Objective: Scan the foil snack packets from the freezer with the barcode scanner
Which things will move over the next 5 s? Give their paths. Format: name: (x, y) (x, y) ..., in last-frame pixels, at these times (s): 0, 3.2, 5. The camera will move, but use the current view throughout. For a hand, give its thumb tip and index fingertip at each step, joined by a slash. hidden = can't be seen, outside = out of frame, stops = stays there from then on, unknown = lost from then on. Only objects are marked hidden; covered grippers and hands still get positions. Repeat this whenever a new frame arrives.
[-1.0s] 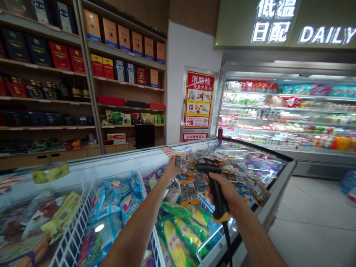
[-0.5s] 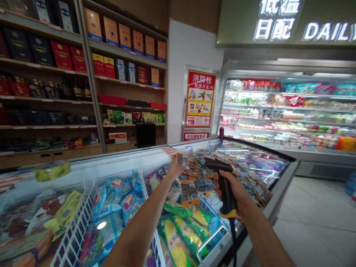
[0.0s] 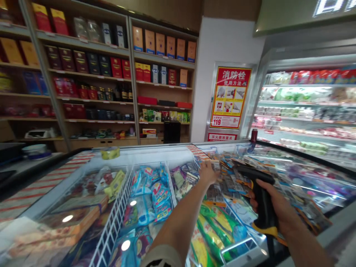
black and yellow barcode scanner: (263, 199) (191, 187) (163, 173)
left hand: (220, 172)/(209, 161) (193, 181)/(191, 186) (169, 176)/(165, 173)

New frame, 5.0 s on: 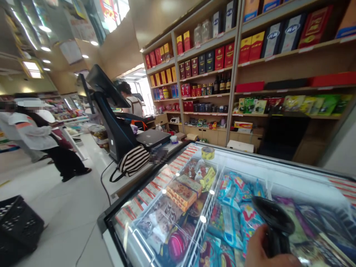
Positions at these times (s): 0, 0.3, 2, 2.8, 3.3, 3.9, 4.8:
black and yellow barcode scanner: (275, 234) (266, 248) outside outside outside outside outside
orange-edged foil snack packet: hidden outside (354, 246) (346, 246) (341, 246) outside outside
left hand: (296, 264)/(276, 229) (279, 259)/(278, 254) outside outside outside outside outside

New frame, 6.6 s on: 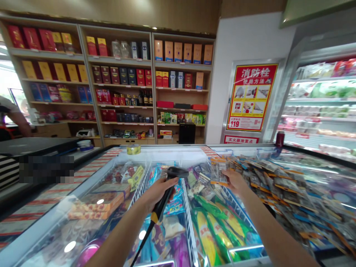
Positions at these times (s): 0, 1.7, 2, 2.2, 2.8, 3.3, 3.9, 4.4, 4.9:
black and yellow barcode scanner: (166, 191) (153, 187) (137, 184) (134, 182) (151, 187) (161, 193) (172, 199) (175, 205) (175, 206)
orange-edged foil snack packet: (219, 171) (210, 171) (186, 174) (180, 173) (183, 174) stops
orange-edged foil snack packet: hidden hidden hidden hidden (220, 165) (208, 171) (216, 168) (211, 168) (211, 168)
left hand: (180, 178)/(175, 186) (165, 174)/(160, 184) (149, 170)/(144, 178) (146, 169)/(142, 176) (163, 173)/(158, 183) (176, 181)/(171, 190) (184, 190)/(179, 198) (188, 195)/(183, 205) (188, 196)/(183, 204)
right hand: (221, 171)/(221, 170) (212, 168)/(208, 167) (188, 166)/(187, 169) (181, 165)/(181, 166) (217, 170)/(219, 166) (210, 174)/(212, 170) (217, 164)/(215, 161) (216, 162)/(213, 159) (215, 162)/(211, 160)

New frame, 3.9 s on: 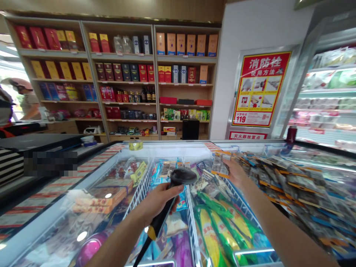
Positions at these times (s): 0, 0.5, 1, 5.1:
black and yellow barcode scanner: (171, 197) (175, 202) (175, 204) (174, 199)
orange-edged foil snack packet: (221, 164) (215, 164) (215, 164) (171, 168)
left hand: (185, 186)/(179, 195) (189, 193)/(184, 203) (188, 193)/(183, 201) (186, 185)/(184, 197)

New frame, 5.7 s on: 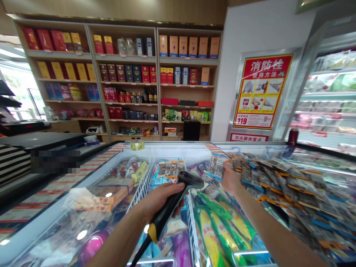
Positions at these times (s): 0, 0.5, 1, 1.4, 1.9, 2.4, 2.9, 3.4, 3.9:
black and yellow barcode scanner: (174, 199) (174, 198) (175, 198) (174, 193) (191, 191) (183, 184) (182, 185) (182, 186) (182, 183)
blue-edged foil snack packet: (217, 168) (216, 167) (216, 167) (216, 167) (226, 164) stops
left hand: (185, 185)/(184, 196) (185, 183)/(185, 194) (185, 182)/(187, 194) (185, 176)/(185, 188) (202, 182)/(200, 193) (192, 171)/(191, 185) (191, 171)/(190, 184) (192, 173)/(190, 185) (192, 170)/(191, 182)
right hand: (222, 163)/(215, 159) (221, 162)/(214, 159) (221, 163)/(213, 160) (221, 163)/(214, 159) (232, 160)/(226, 155) stops

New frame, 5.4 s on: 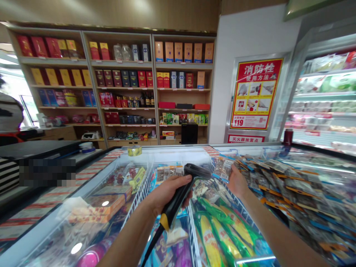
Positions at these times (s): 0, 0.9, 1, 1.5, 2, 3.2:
black and yellow barcode scanner: (181, 191) (184, 196) (184, 196) (181, 187) (174, 193) (160, 190)
left hand: (192, 177)/(190, 189) (195, 181)/(193, 194) (196, 181)/(193, 193) (189, 176)/(190, 180) (187, 180)/(186, 190) (173, 176)/(171, 189)
right hand: (230, 164)/(225, 158) (230, 166)/(223, 160) (230, 166)/(223, 160) (229, 165)/(223, 160) (235, 162)/(227, 159) (236, 162)/(229, 158)

